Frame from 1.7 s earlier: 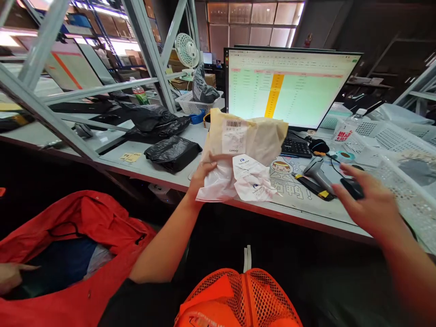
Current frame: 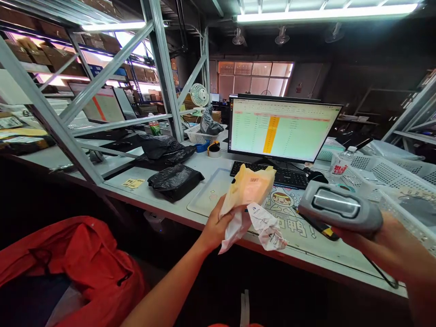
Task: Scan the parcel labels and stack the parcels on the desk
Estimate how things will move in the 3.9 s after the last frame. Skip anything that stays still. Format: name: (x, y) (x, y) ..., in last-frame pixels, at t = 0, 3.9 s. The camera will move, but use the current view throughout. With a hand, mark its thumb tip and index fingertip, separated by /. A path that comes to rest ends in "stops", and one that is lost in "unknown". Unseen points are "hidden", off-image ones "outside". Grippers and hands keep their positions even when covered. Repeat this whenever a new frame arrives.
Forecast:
gray barcode scanner: (342, 211) (324, 206)
left hand: (235, 210)/(234, 195) (193, 189)/(183, 176)
right hand: (330, 225)/(326, 218) (356, 223)/(356, 226)

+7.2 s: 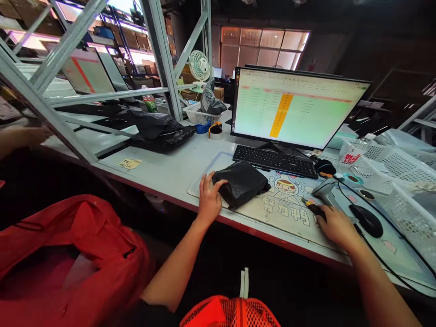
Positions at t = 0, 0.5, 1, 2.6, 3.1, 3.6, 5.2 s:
small black plastic parcel bag: (240, 183) (248, 189) (247, 186) (226, 250) hidden hidden hidden
white and pale blue product box: hidden hidden hidden (239, 296) (226, 218) (232, 176) (257, 193)
black and yellow utility knife: (315, 210) (238, 169) hidden (314, 216) stops
left hand: (215, 195)/(225, 183) (237, 201)/(238, 191) (240, 195)/(238, 191) (228, 301)/(221, 236) (196, 217)/(203, 199) (221, 177)/(213, 172) (246, 213)/(251, 192)
right hand: (319, 215)/(317, 206) (244, 169)/(236, 166) unknown

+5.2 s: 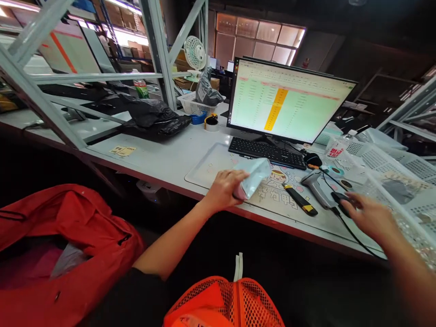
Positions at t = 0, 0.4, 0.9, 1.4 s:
gray barcode scanner: (316, 186) (313, 181) (298, 195) (313, 180)
white and pale blue product box: (252, 178) (254, 190) (252, 191) (239, 170)
left hand: (241, 197)/(246, 177) (247, 219)/(256, 199) (236, 210)/(241, 188) (229, 188)/(221, 172)
right hand: (336, 200)/(336, 193) (309, 188)/(317, 185) (302, 213)/(296, 203) (309, 185)/(315, 184)

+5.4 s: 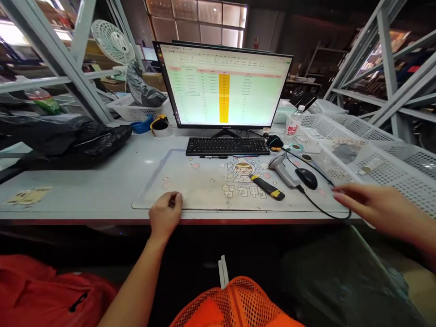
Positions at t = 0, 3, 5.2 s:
dark gray plastic parcel bag: (51, 134) (50, 161) (183, 184)
left hand: (180, 194)/(180, 196) (102, 176)/(108, 170) (165, 178)/(174, 179)

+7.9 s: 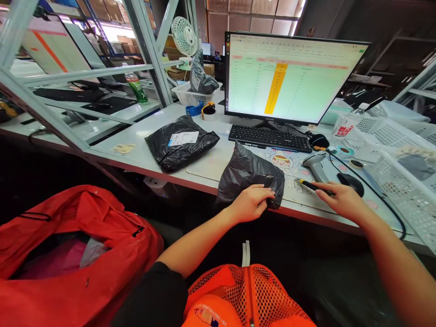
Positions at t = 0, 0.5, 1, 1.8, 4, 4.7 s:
dark gray plastic parcel bag: (249, 177) (253, 178) (255, 180) (253, 208) hidden hidden
yellow and white pouch with black lettering: hidden hidden hidden (251, 186) (239, 166) (260, 174)
left hand: (264, 200)/(275, 199) (258, 177)/(257, 178) (249, 169)/(249, 166) (232, 211)/(230, 208) (241, 192)/(240, 176) (219, 170)/(223, 173)
right hand: (315, 192)/(310, 185) (260, 166)/(256, 157) (246, 158)/(252, 165) (246, 161)/(251, 169) unknown

